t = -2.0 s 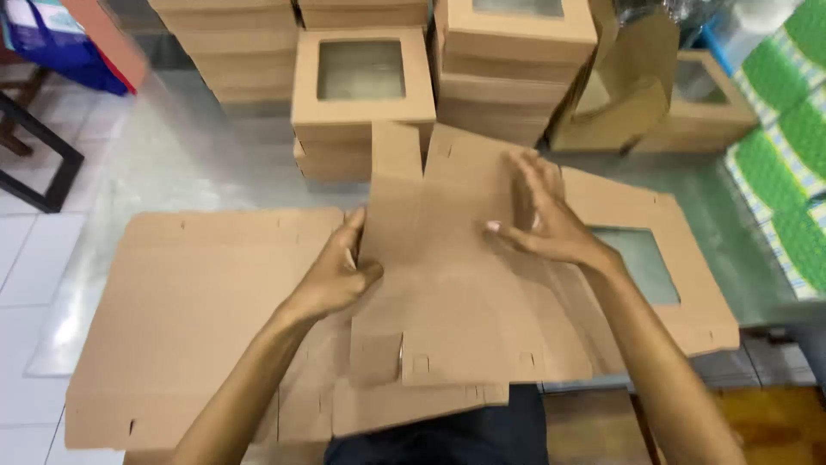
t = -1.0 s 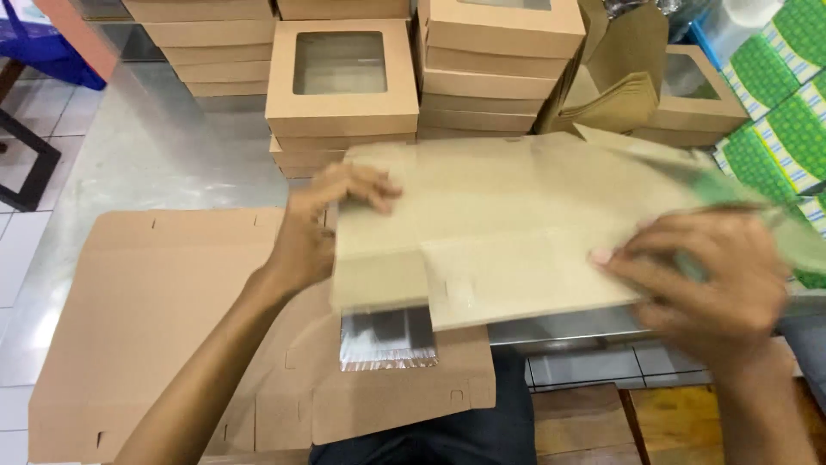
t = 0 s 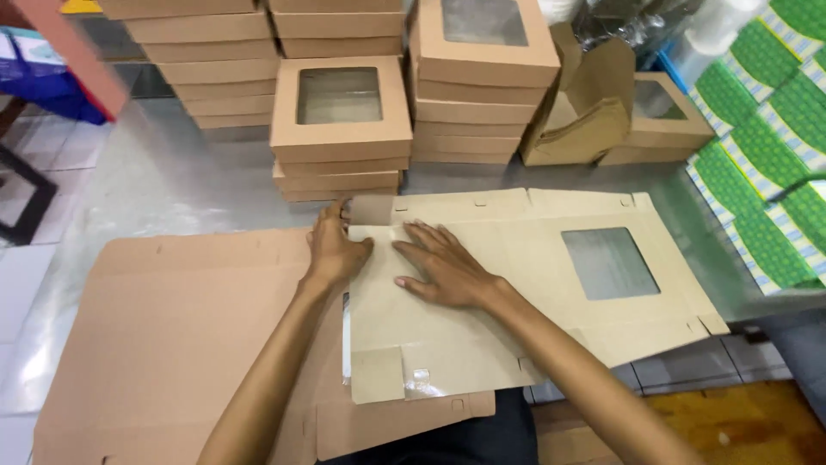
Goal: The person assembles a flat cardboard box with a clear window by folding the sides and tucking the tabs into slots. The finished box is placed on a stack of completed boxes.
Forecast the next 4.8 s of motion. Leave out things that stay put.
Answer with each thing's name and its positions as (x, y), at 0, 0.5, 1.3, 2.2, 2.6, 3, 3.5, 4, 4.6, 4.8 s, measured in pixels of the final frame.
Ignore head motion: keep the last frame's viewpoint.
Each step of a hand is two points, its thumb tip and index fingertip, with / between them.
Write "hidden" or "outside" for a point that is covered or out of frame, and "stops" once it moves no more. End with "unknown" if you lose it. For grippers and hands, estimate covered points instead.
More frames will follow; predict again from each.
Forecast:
flat cardboard box blank with clear window: (529, 284) (533, 286) (522, 283) (526, 278) (529, 283) (542, 275) stops
left hand: (370, 243)/(349, 202) (381, 284)/(377, 258) (386, 285)/(383, 266) (386, 284)/(382, 264) (391, 288)/(382, 264) (414, 396)/(424, 335) (414, 324)/(412, 300) (415, 324)/(408, 244) (415, 322)/(409, 244) (409, 321)/(408, 234)
right hand: (397, 285)/(394, 249) (410, 280)/(399, 256) (394, 242)/(405, 225) (360, 243)/(391, 221) (389, 240)/(401, 218) (413, 269)/(404, 233) (420, 261)/(406, 230) (428, 299)/(409, 249) (403, 346)/(416, 247) (379, 346)/(396, 255)

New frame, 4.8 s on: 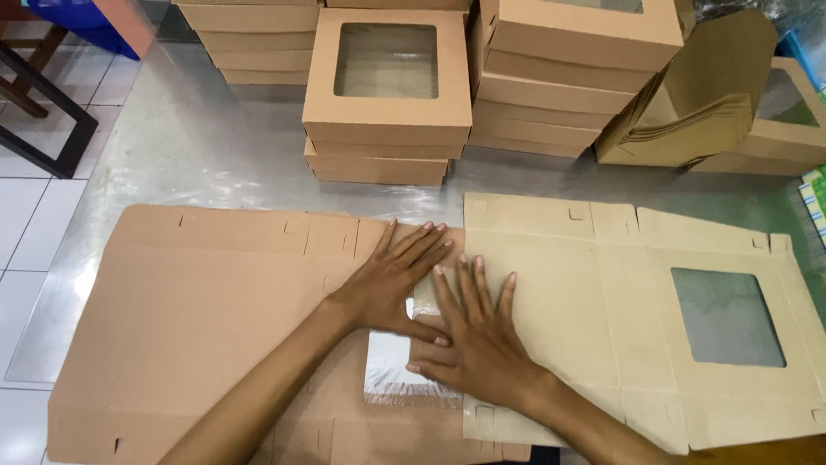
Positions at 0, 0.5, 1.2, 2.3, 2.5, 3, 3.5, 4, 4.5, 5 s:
flat cardboard box blank with clear window: (617, 314) (621, 323) (622, 319) (574, 332) (570, 330) (572, 325) (568, 317) (584, 312) (612, 318) (615, 316)
left hand: (442, 341)/(452, 241) (442, 346)/(454, 244) (443, 348)/(455, 244) (393, 219)/(390, 205) (391, 220)/(383, 184) (393, 257)/(377, 261) (393, 267)/(366, 238) (423, 281)/(414, 247) (417, 339)/(419, 285) (436, 402)/(401, 344)
right hand: (406, 366)/(437, 266) (415, 364)/(446, 269) (435, 367)/(471, 269) (410, 404)/(431, 399) (401, 406)/(406, 400) (395, 415)/(401, 405) (428, 351)/(427, 296) (431, 374)/(436, 301) (454, 341)/(446, 302) (453, 232)/(442, 233)

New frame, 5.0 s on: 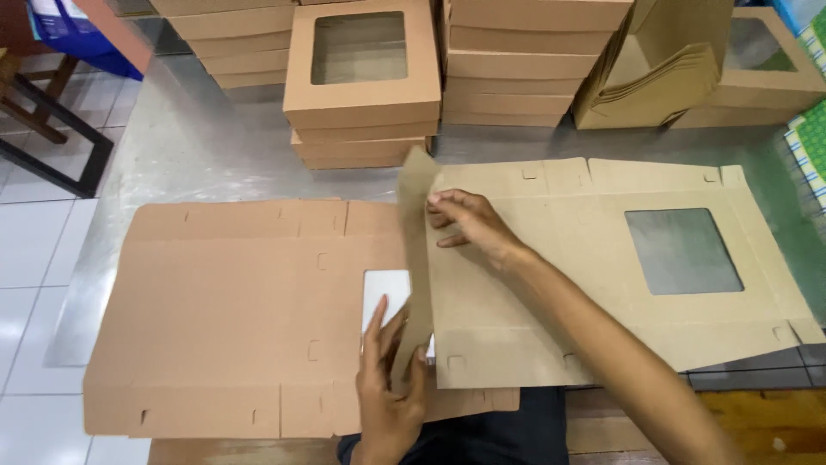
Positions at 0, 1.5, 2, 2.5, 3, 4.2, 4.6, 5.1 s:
flat cardboard box blank with clear window: (583, 261) (591, 255) (594, 271) (589, 265) (589, 268) (603, 298) (599, 291) (590, 263)
left hand: (420, 351)/(384, 300) (474, 305)/(458, 226) (466, 311)/(457, 242) (464, 310)/(457, 243) (460, 314)/(454, 243) (460, 335)/(458, 248) (461, 334)/(459, 251) (461, 308)/(455, 230)
right hand: (431, 199)/(424, 204) (479, 228)/(451, 216) (481, 206)/(484, 187) (463, 209)/(483, 184) (432, 212)/(464, 181) (438, 220)/(473, 196) (427, 218)/(467, 191) (480, 313)/(479, 236)

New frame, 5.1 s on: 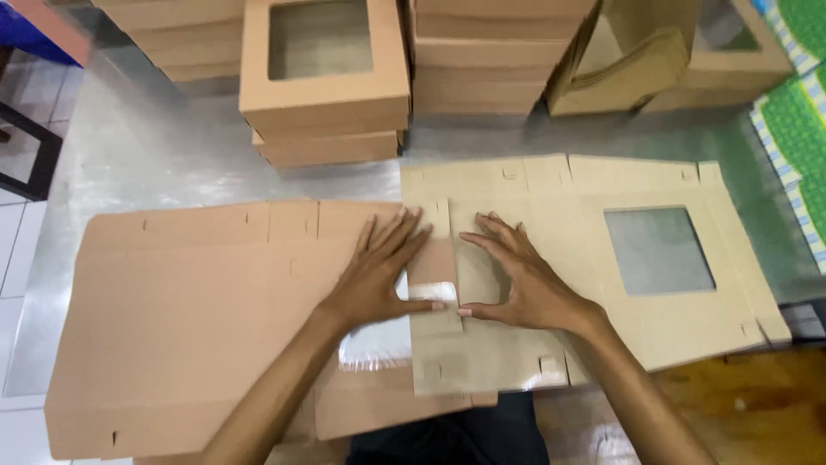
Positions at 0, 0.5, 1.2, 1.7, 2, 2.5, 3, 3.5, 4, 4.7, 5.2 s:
flat cardboard box blank with clear window: (568, 261) (568, 256) (563, 258) (567, 260) (569, 263) (564, 265) (560, 268) (541, 269) (533, 271) (535, 269) (542, 269)
left hand: (442, 312)/(433, 231) (449, 303)/(436, 227) (445, 303)/(433, 227) (445, 303)/(432, 228) (444, 306)/(433, 227) (448, 258)/(416, 177) (441, 209)/(401, 200) (387, 211)/(369, 160) (373, 217)/(389, 185) (362, 219)/(374, 181) (370, 232)/(379, 170)
right hand: (461, 315)/(457, 237) (461, 326)/(458, 240) (420, 329)/(437, 228) (407, 327)/(426, 230) (453, 328)/(451, 246) (443, 335)/(458, 287) (388, 377)/(413, 336) (371, 405)/(386, 305) (385, 383)/(368, 353) (381, 390)/(356, 366) (404, 358)/(382, 350)

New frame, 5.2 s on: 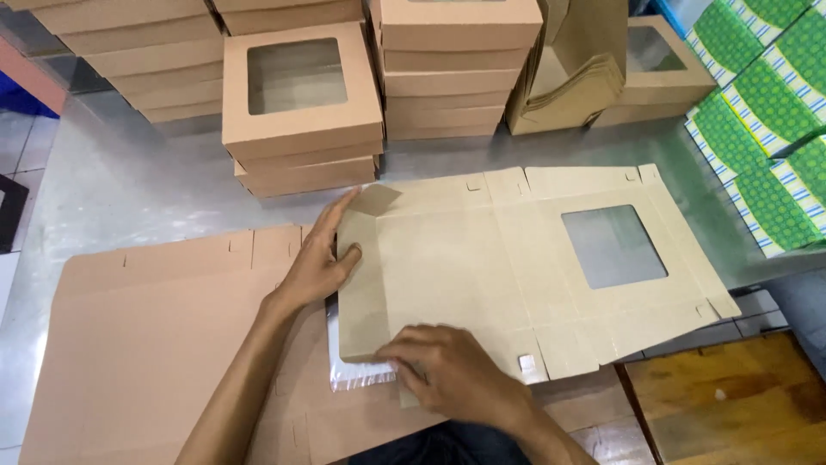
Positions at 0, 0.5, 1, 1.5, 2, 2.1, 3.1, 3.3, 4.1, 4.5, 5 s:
flat cardboard box blank with clear window: (516, 266) (520, 260) (523, 263) (527, 263) (529, 257) (529, 260) (513, 251) (515, 252) (509, 257) (503, 258) (500, 258)
left hand: (353, 248)/(357, 188) (389, 350)/(383, 333) (392, 328)/(387, 328) (394, 330)/(397, 323) (423, 331)/(427, 326) (421, 326)/(431, 315) (421, 328)/(426, 325) (416, 333)/(423, 326) (411, 336)/(410, 337) (410, 341)/(411, 337) (392, 357)/(402, 338)
right hand: (395, 365)/(372, 358) (419, 337)/(417, 336) (425, 383)/(426, 342) (430, 397)/(424, 367) (447, 338)/(443, 339) (444, 335)/(445, 341) (427, 330)/(430, 342) (434, 331)/(434, 344) (412, 341)/(419, 353) (417, 359)/(415, 360) (413, 358)/(417, 364)

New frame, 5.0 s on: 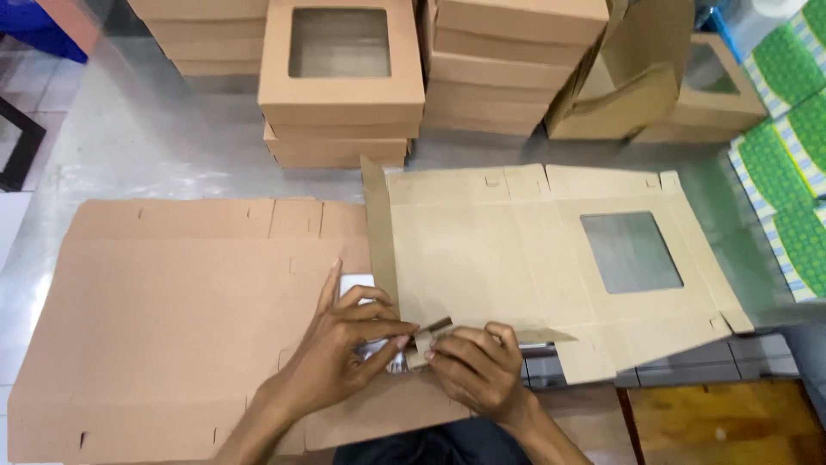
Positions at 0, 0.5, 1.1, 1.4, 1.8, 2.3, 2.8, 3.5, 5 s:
flat cardboard box blank with clear window: (534, 261) (533, 261) (534, 259) (535, 263) (529, 252) (525, 249) (531, 244) (526, 245) (523, 247)
left hand: (407, 347)/(420, 329) (425, 341)/(427, 337) (426, 343)/(436, 335) (429, 336)/(434, 336) (427, 332)/(428, 329) (422, 325)/(428, 318) (435, 327)/(444, 322) (440, 348)/(445, 326) (440, 351)/(446, 350)
right hand: (429, 352)/(432, 358) (427, 349)/(434, 360) (438, 348)/(443, 361) (432, 352)/(434, 360) (447, 341)/(452, 354) (433, 341)/(440, 360) (446, 336)/(451, 358) (468, 334)/(452, 315) (443, 328)/(445, 339)

